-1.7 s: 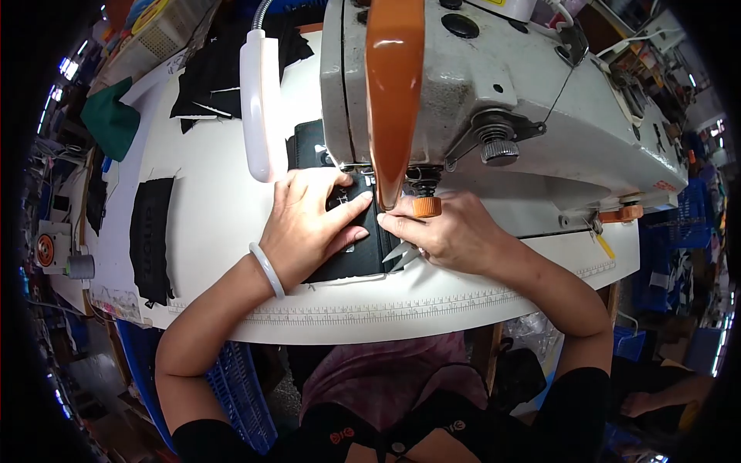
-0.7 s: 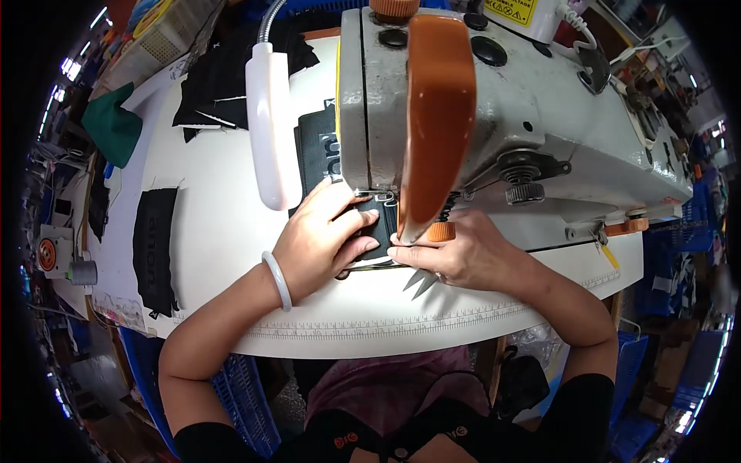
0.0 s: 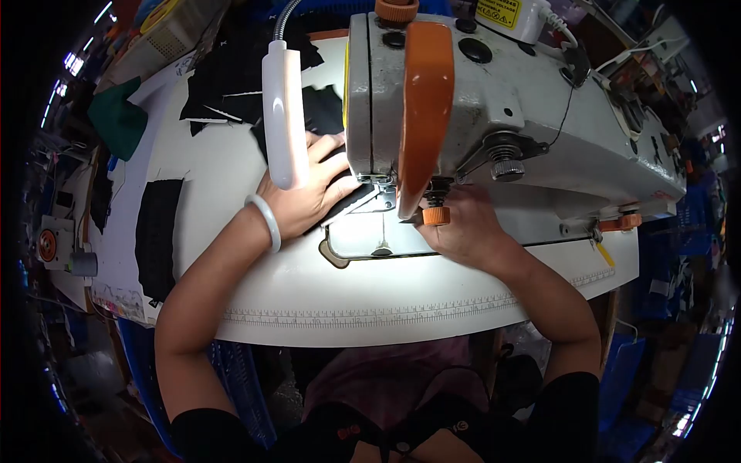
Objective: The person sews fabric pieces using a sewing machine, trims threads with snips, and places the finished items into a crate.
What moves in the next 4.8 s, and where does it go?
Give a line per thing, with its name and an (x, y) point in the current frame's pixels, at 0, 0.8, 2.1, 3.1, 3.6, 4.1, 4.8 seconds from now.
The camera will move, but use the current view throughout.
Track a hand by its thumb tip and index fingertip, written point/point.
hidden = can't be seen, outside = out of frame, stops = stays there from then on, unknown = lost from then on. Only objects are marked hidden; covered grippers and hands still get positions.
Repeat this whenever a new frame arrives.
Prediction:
metal thread snips: (416, 250) (409, 231) hidden (420, 303) (435, 371) (431, 351) (424, 316)
black zippered fabric panel: (315, 150) (311, 178) (342, 116) stops
black zippered fabric panel: (157, 240) (157, 240) (157, 240) (343, 326) (380, 362) (380, 368) (371, 324)
left hand: (350, 189)/(349, 164) (351, 187)/(352, 169) (236, 151)/(238, 122) (313, 337)/(300, 299) (361, 370)/(363, 358) (361, 377)/(356, 373) (361, 335)/(341, 318)
right hand: (423, 222)/(420, 206) (411, 223)/(392, 208) (624, 252)/(612, 242) (373, 324)/(380, 312) (418, 364)/(404, 351) (405, 375)/(401, 369) (389, 325)/(394, 303)

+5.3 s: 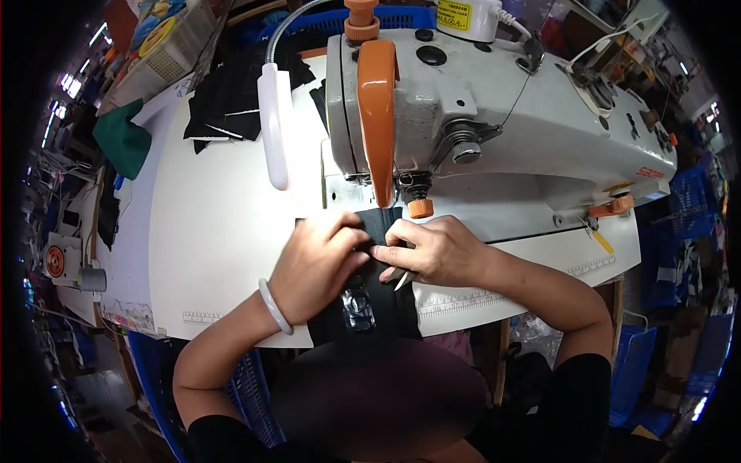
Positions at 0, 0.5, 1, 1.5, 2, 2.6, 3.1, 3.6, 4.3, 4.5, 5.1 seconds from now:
metal thread snips: (404, 277) (408, 261) (408, 246) (411, 254) hidden hidden hidden (424, 231) (418, 305) (419, 304) (415, 268)
black zippered fabric panel: (318, 102) (318, 102) (318, 102) (318, 102) (318, 102) (365, 83) (256, 65) (237, 86) stops
black zippered fabric panel: (359, 284) (357, 290) (352, 274) (354, 272) (351, 244) (359, 232) (359, 232) (350, 237) (348, 238) (348, 238) (340, 199)
left hand: (360, 268)/(362, 240) (372, 280)/(378, 233) (364, 263)/(373, 219) (369, 260)/(372, 222) (364, 225)/(362, 201) (355, 109)/(348, 114) (233, 64)/(219, 53) (303, 153)/(302, 126) (373, 291)/(376, 238) (376, 291)/(377, 240) (365, 273)/(373, 250)
right hand: (387, 278)/(382, 254) (412, 240)/(402, 233) (408, 233)/(398, 229) (410, 240)/(396, 229) (414, 229)/(424, 218) (434, 173)/(440, 159) (444, 178)/(449, 165) (430, 228)/(416, 216) (415, 285)/(408, 280) (416, 284)/(410, 278) (411, 248)/(400, 242)

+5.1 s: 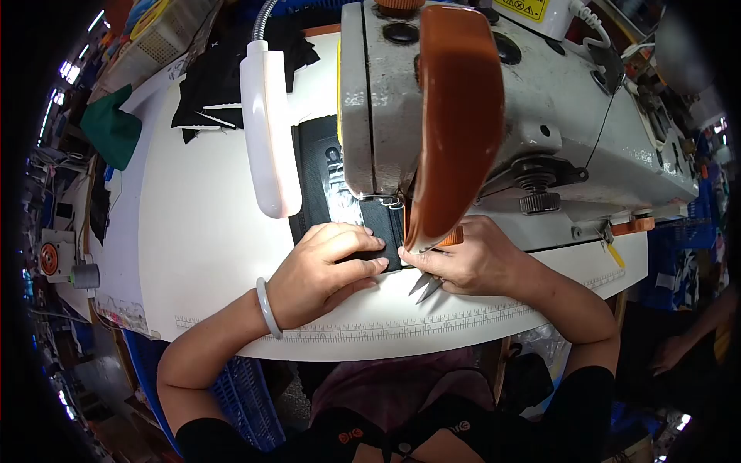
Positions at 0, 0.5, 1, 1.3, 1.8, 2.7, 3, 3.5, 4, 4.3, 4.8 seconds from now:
metal thread snips: (428, 284) (428, 266) (420, 236) (421, 234) (422, 239) (425, 241) (426, 256) (420, 257) (420, 247) stops
black zippered fabric panel: (345, 197) (342, 173) (330, 133) (329, 131) (328, 136) (315, 230) (310, 218) (307, 217) (302, 193) (303, 186) (300, 181)
left hand: (373, 288)/(382, 263) (368, 258)/(374, 246) (357, 211)/(355, 205) (357, 207)/(351, 205) (364, 167)/(362, 155) (349, 192)/(335, 187) (359, 244)/(365, 225) (360, 251)/(375, 229) (354, 227)/(370, 213) (357, 215)/(370, 203) (354, 213)/(358, 206)
right hand: (424, 261)/(412, 254) (426, 246)/(411, 235) (427, 241)/(423, 213) (431, 240)/(426, 211) (427, 243)/(421, 215) (437, 235)/(423, 223) (433, 238)/(431, 239) (422, 240)/(399, 233) (429, 231)/(427, 228) (434, 234)/(428, 225) (439, 236)/(426, 219)

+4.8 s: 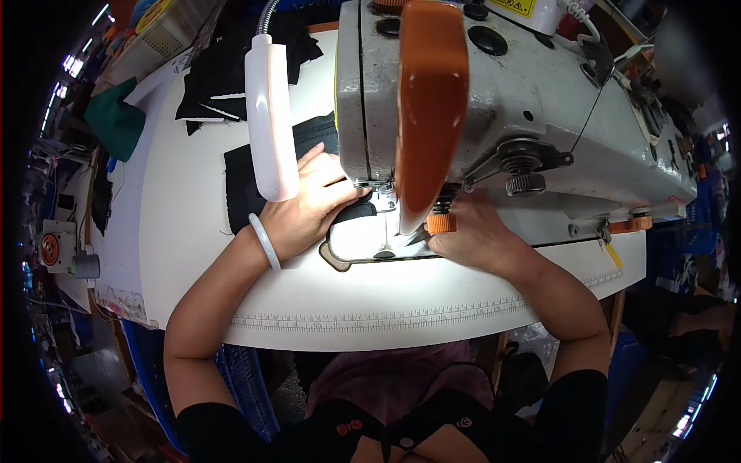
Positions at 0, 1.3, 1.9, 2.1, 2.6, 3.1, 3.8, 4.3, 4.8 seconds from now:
metal thread snips: (418, 235) (415, 249) (421, 263) (420, 253) (433, 327) (430, 329) (418, 249) (413, 233) (416, 247)
black zippered fabric panel: (301, 174) (358, 262) (355, 245) (356, 235) (350, 226) (351, 224) (327, 145) (323, 129) (312, 236)
left hand: (353, 205)/(357, 198) (350, 228)/(371, 203) (373, 272)/(385, 235) (376, 277)/(385, 228) (376, 287)/(392, 246) (377, 292)/(380, 247) (364, 201)/(366, 162) (355, 173)/(364, 154) (369, 249)/(370, 217)
right hand: (436, 229)/(424, 212) (418, 226)/(415, 225) (418, 239)/(403, 233) (422, 234)/(400, 228) (426, 301)/(417, 296) (425, 308)/(417, 301) (417, 235)/(408, 225) (427, 239)/(424, 222) (421, 229)/(403, 227)

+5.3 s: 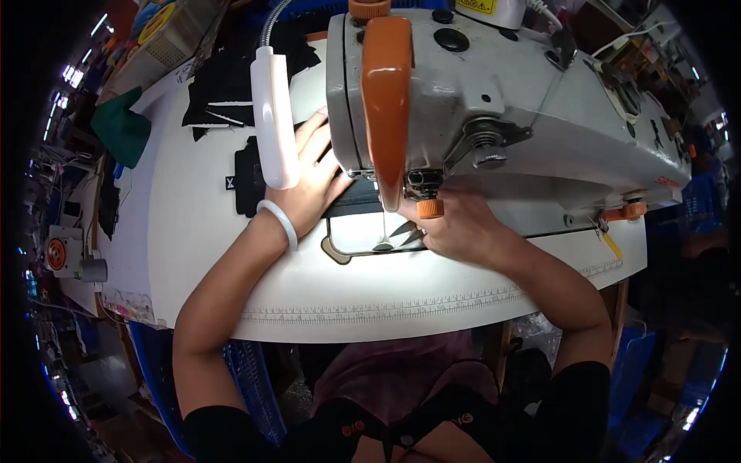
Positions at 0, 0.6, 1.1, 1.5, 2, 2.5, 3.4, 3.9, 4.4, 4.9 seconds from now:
metal thread snips: (411, 231) hidden hidden hidden (355, 325) (403, 319) (451, 319) (542, 255) (544, 263) (531, 255)
black zippered fabric panel: (310, 179) (291, 165) (317, 134) (326, 101) (327, 120) stops
left hand: (342, 175)/(345, 149) (241, 161)/(241, 152) (279, 87)/(273, 90) (317, 56)/(310, 46) (261, 224)/(258, 178) (257, 311)/(244, 284) (242, 321)/(243, 304) (241, 323)/(244, 306) (288, 243)/(292, 209) (318, 176)/(326, 137)
right hand: (415, 219)/(401, 211) (572, 215)/(581, 209) (680, 135)/(672, 135) (665, 244)/(654, 234) (343, 340)/(332, 261) (383, 312)/(392, 271) (439, 316)/(439, 303) (539, 262)/(548, 244) (535, 262)/(544, 241) (528, 261)/(530, 236)

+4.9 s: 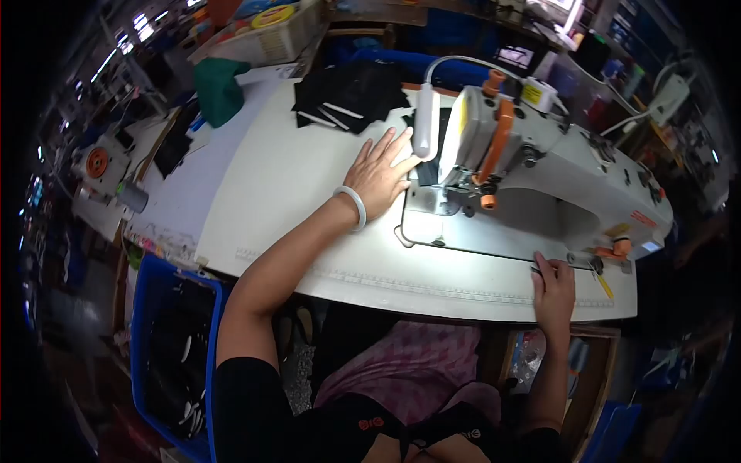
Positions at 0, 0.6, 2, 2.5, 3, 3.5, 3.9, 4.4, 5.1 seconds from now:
metal thread snips: (542, 271) hidden (531, 277) (522, 285) (522, 280) (533, 275) (535, 271) (531, 274) (508, 283)
stack of black logo panels: hidden hidden (141, 311) (177, 238) (194, 209) stops
stack of black panels with gray backing: hidden hidden hidden hidden hidden (162, 397) (162, 398) (145, 387) (95, 262)
left hand: (406, 181)/(418, 156) (151, 346)/(147, 348) (135, 328)/(131, 320) (160, 208)/(163, 210) (204, 212)/(196, 192) (176, 367)/(154, 368) (184, 388)/(159, 385) (151, 396)/(143, 397) (105, 280)/(101, 269)
right hand: (539, 275)/(542, 256) (540, 273)/(557, 239) (514, 269)/(523, 257) (511, 277)/(513, 266) (511, 270)/(512, 262) (529, 260)/(524, 258) (522, 262)/(522, 260) (518, 263)/(519, 262) (497, 273)/(496, 270)

